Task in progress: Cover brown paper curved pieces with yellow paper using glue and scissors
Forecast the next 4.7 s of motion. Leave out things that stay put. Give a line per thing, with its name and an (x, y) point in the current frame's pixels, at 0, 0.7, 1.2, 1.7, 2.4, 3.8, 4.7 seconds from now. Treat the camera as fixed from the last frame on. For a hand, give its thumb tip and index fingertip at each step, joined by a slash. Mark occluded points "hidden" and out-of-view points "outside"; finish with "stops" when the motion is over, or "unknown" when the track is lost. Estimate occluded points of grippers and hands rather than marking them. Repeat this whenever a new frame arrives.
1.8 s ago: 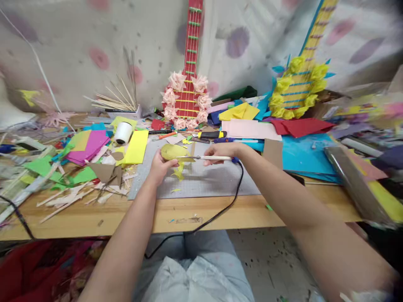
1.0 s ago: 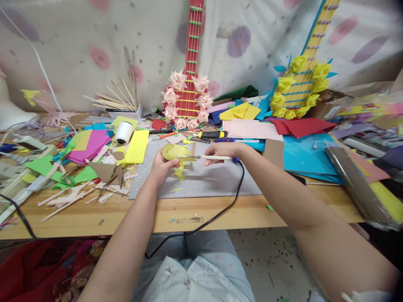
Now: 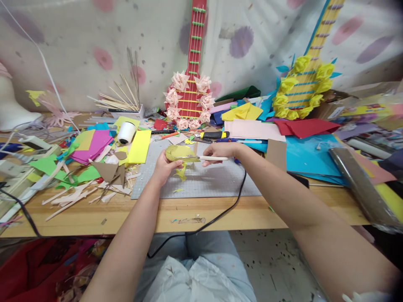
curved brown piece covered with yellow paper: (179, 153) (180, 152) (182, 152) (183, 153) (183, 153) (178, 161) (180, 161)
left hand: (184, 161)/(177, 151) (184, 160)/(178, 151) (186, 161)/(181, 154) (186, 163)/(182, 154) (186, 162)/(182, 154) (179, 150)/(178, 155) (183, 148)/(179, 151)

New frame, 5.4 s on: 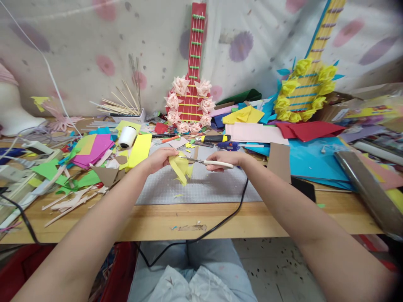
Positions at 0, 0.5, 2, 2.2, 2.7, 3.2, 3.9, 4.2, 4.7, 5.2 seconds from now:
white-handled scissors: (207, 163) (205, 161) (206, 163) (205, 163) (204, 162) (206, 162) (212, 162) (204, 158) (202, 153) (205, 153)
left hand: (182, 153)/(178, 155) (181, 153)/(178, 154) (180, 153)/(179, 157) (180, 153)/(179, 158) (179, 152)/(179, 156) (181, 153)/(180, 157) (173, 151)/(174, 153) (170, 154)/(170, 154) (171, 159)/(168, 159) (172, 160)/(165, 159)
right hand: (205, 171)/(215, 170) (203, 170)/(214, 169) (203, 172)/(215, 172) (203, 171)/(215, 172) (203, 170)/(213, 170) (204, 170)/(215, 170) (209, 170)/(218, 170) (200, 164)/(208, 163) (197, 159)/(203, 159) (205, 159)/(210, 160)

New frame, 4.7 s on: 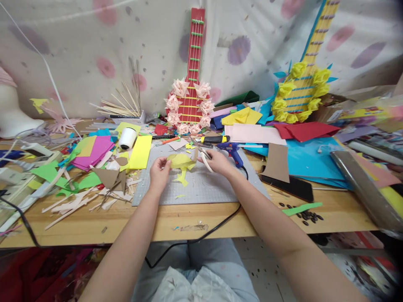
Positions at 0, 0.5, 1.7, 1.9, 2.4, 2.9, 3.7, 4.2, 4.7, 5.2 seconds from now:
white-handled scissors: (202, 154) (205, 154) (206, 159) stops
curved brown piece covered with yellow paper: (180, 160) (181, 161) (179, 165) (179, 167) (180, 167) (181, 170) stops
left hand: (172, 160)/(169, 160) (173, 161)/(166, 161) (177, 151)/(179, 148) (176, 152)/(179, 150) (179, 154)/(183, 151) (185, 158)/(188, 153) (188, 161)/(189, 156) (186, 160)/(189, 155) stops
right hand: (198, 160)/(203, 160) (205, 160)/(210, 160) (205, 167)/(213, 164) (205, 168)/(214, 166) (205, 168)/(214, 170) (208, 167)/(219, 167) (208, 169)/(215, 168) stops

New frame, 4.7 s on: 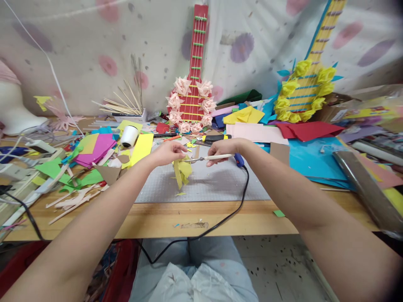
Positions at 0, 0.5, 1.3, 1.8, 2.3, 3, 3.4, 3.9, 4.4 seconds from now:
white-handled scissors: (208, 158) (207, 158) (210, 157) (221, 159) stops
curved brown piece covered with yellow paper: (182, 169) (182, 169) (145, 131) (190, 154) (192, 158) (192, 158) (193, 158) (196, 161) (191, 166)
left hand: (187, 157)/(188, 153) (187, 156)/(188, 152) (143, 133)/(138, 129) (185, 158)/(178, 157) (192, 162)/(191, 159) (193, 163)/(191, 159) (193, 163)/(193, 160) (186, 156)/(191, 158) (196, 169)/(197, 168)
right hand: (208, 168)/(215, 165) (208, 168)/(216, 165) (213, 162)/(216, 157) (193, 154)/(197, 152) (195, 156)/(197, 154) (195, 158)/(195, 156) (195, 159)/(195, 156) (198, 154)/(196, 149) (190, 159)/(184, 154)

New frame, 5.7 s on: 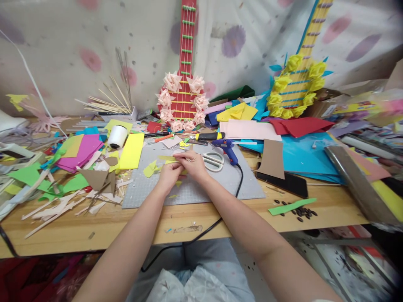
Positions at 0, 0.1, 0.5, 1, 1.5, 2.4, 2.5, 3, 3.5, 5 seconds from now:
curved brown piece covered with yellow paper: (173, 159) (176, 160) (188, 157) (174, 152) (177, 150) (178, 153) stops
blue hot glue gun: (226, 147) (226, 147) (226, 147) (227, 148) (230, 142) (204, 155) stops
left hand: (190, 165)/(189, 167) (190, 163)/(190, 164) (192, 165)/(187, 159) (173, 158)/(169, 155) (174, 157)/(170, 158) stops
right hand: (178, 159)/(172, 156) (181, 155)/(176, 152) (189, 148)/(187, 144) (226, 156)/(236, 158) (222, 145)/(218, 150) (198, 160)/(204, 168) stops

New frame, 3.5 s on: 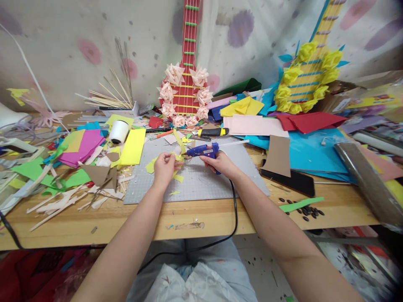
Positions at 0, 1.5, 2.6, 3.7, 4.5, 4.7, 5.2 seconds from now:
white-handled scissors: (213, 155) (213, 155) (213, 155) (213, 155) (200, 158) (197, 159) (195, 158)
blue hot glue gun: (207, 151) (207, 152) (208, 151) (234, 142) stops
right hand: (200, 157)/(206, 165) (199, 158)/(208, 166) (200, 156)/(206, 162) (220, 159)/(220, 153) (206, 168)/(211, 158) stops

